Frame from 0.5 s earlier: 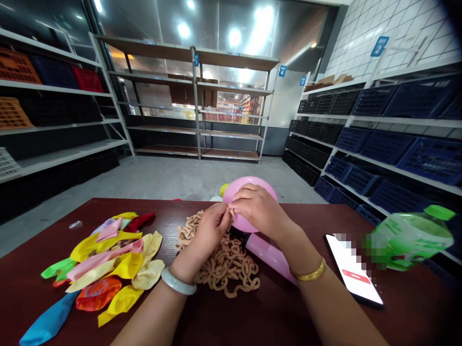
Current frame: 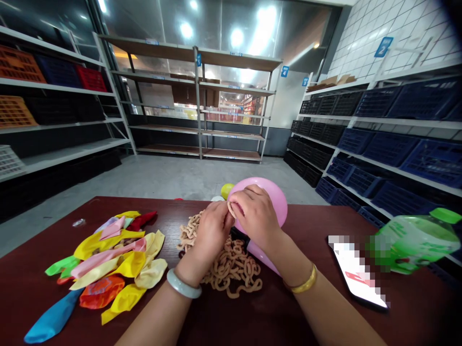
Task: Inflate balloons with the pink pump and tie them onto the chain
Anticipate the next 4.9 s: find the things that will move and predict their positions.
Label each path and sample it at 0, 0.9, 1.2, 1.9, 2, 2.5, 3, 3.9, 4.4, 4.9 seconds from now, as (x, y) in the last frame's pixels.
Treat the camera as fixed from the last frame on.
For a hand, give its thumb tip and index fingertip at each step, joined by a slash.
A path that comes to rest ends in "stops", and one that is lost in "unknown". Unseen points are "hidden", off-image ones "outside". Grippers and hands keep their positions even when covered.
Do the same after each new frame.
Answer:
left hand: (234, 211)/(234, 217) (236, 210)/(237, 217) (238, 212)/(239, 220) (237, 213)/(239, 217) (236, 212)/(239, 217) (237, 209)/(238, 213) (234, 207)/(232, 212) (226, 201)/(224, 213) (234, 205)/(234, 214) (230, 202)/(230, 206)
right hand: (232, 202)/(232, 208) (236, 202)/(235, 205) (240, 203)/(239, 209) (240, 204)/(240, 211) (240, 205)/(240, 212) (236, 205)/(238, 210) (230, 207)/(232, 213) (236, 198)/(233, 202) (236, 201)/(237, 205) (232, 205)/(230, 209)

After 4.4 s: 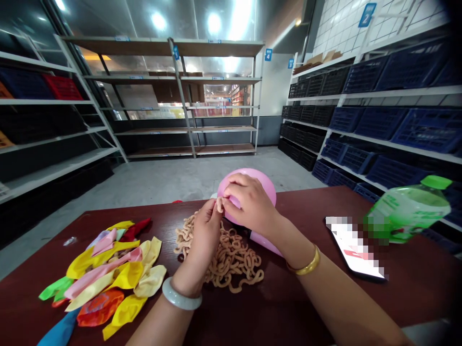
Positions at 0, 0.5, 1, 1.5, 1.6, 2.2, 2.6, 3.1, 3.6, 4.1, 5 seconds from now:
pink balloon: (247, 196) (248, 194) (244, 192) (244, 194) (245, 194) (247, 190) (244, 192) (246, 194) (242, 186) (231, 174) (199, 199)
left hand: (224, 202)/(226, 211) (220, 199)/(221, 203) (221, 200)/(224, 200) (222, 200)/(225, 206) (222, 201)/(225, 207) (224, 204)/(229, 208) (222, 202)/(227, 205) (223, 201)/(226, 207) (224, 202)/(227, 212) (222, 200)/(229, 203) (182, 198)/(190, 197)
right hand: (225, 198)/(227, 201) (221, 202)/(220, 206) (222, 200)/(222, 205) (227, 196)/(226, 202) (228, 196)/(226, 201) (227, 201)/(230, 207) (225, 198)/(225, 202) (226, 197)/(222, 200) (235, 187)/(232, 190) (224, 197)/(218, 198) (191, 200)/(193, 205)

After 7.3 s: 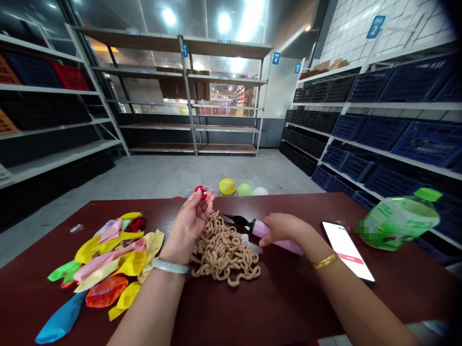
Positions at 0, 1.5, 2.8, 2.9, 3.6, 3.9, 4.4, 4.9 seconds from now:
red balloon: (201, 192) (206, 196) (200, 193) (202, 193) (177, 194) (151, 187) (169, 188) (151, 187)
pink hand pump: (267, 233) (249, 221) (251, 223) (252, 224) (231, 219) (238, 219) (239, 221) (241, 223)
left hand: (202, 193)/(205, 191) (213, 193)/(216, 194) (219, 193)/(223, 190) (222, 195)/(225, 195) (196, 191)/(196, 194) (173, 191)/(174, 193) (189, 192)/(191, 194) (178, 192)/(176, 195)
right hand: (261, 243)/(265, 228) (247, 233)/(246, 216) (243, 235)/(242, 218) (245, 235)/(242, 220) (241, 238)/(236, 211) (250, 232)/(242, 210) (249, 229)/(242, 210) (252, 229)/(243, 211)

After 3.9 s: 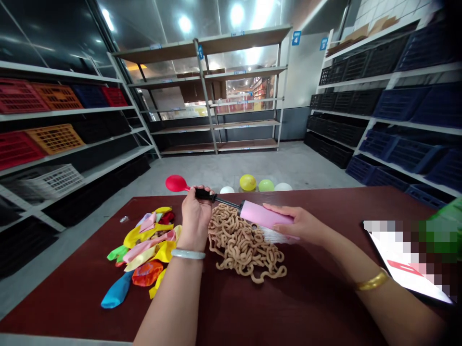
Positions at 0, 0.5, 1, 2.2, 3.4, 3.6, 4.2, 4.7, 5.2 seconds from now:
red balloon: (176, 184) (191, 184) (176, 184) (179, 186) (194, 183) (177, 179) (184, 182) (144, 185) (176, 175)
pink hand pump: (258, 214) (260, 216) (262, 218) (269, 216) (261, 218) (256, 214) (261, 215) (265, 207) (261, 211)
left hand: (195, 186)/(195, 188) (209, 187)/(211, 189) (198, 187)/(196, 190) (207, 189)/(205, 192) (231, 192)/(229, 197) (216, 189)/(211, 193) (224, 190)/(221, 195) (196, 186)/(193, 189) (228, 191)/(225, 195)
right hand: (272, 228)/(263, 205) (271, 225)/(262, 205) (274, 225)/(263, 206) (283, 221)/(269, 206) (267, 236)/(265, 217) (263, 230)/(264, 213) (266, 229)/(272, 216) (274, 221)/(276, 205) (262, 225)/(266, 205)

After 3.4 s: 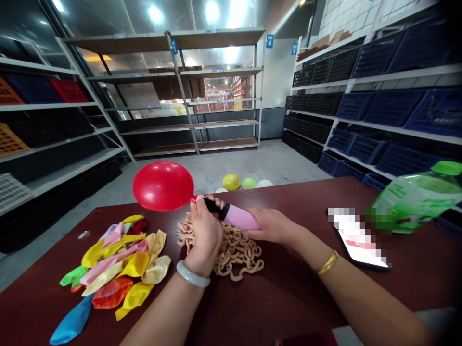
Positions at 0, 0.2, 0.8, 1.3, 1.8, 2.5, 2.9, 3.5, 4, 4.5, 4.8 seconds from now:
red balloon: (163, 186) (142, 184) (153, 187) (100, 193) (140, 180) (118, 191) (137, 183) (150, 180) (109, 184) (149, 181) (147, 178)
pink hand pump: (239, 216) (234, 213) (240, 213) (243, 205) (239, 210) (245, 211) (238, 213) (242, 213) (241, 214) (241, 212) (234, 211)
left hand: (206, 193)/(204, 199) (190, 191)/(185, 196) (199, 192)/(196, 197) (168, 190)/(164, 193) (201, 192)/(199, 197) (175, 190)/(174, 196) (190, 191)/(190, 198) (198, 192)/(197, 198) (169, 189)/(168, 196) (200, 192)/(196, 197) (197, 191)/(195, 194)
right hand: (245, 233)/(243, 215) (241, 228)/(242, 211) (244, 227)/(250, 213) (252, 218)/(254, 202) (240, 223)/(244, 203) (252, 222)/(253, 208) (242, 226)/(245, 212) (246, 226)/(249, 213) (249, 227)/(249, 214) (247, 228)/(251, 213) (240, 229)/(246, 215)

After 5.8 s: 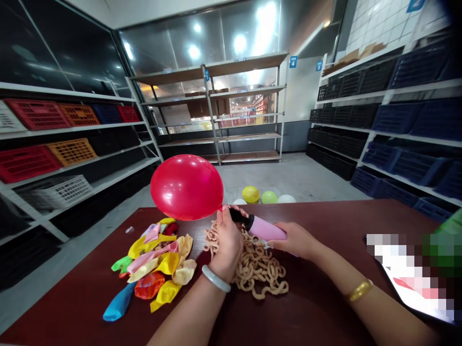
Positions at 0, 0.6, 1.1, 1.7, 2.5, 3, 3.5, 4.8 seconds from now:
red balloon: (187, 187) (156, 195) (186, 185) (170, 183) (221, 167) (231, 168) (210, 170) (230, 185)
pink hand pump: (263, 228) (268, 231) (263, 229) (269, 230) (295, 237) (285, 247) stops
left hand: (229, 204)/(232, 209) (205, 199)/(205, 205) (228, 203)/(229, 206) (212, 199)/(213, 202) (221, 205)/(222, 212) (234, 202)/(232, 206) (225, 197)/(225, 201) (221, 203)/(217, 211)
right hand: (267, 244)/(269, 234) (279, 244)/(280, 238) (268, 243)/(266, 228) (274, 244)/(271, 231) (292, 246)/(293, 233) (272, 234)/(269, 228) (236, 227)/(245, 227) (229, 192)/(233, 197)

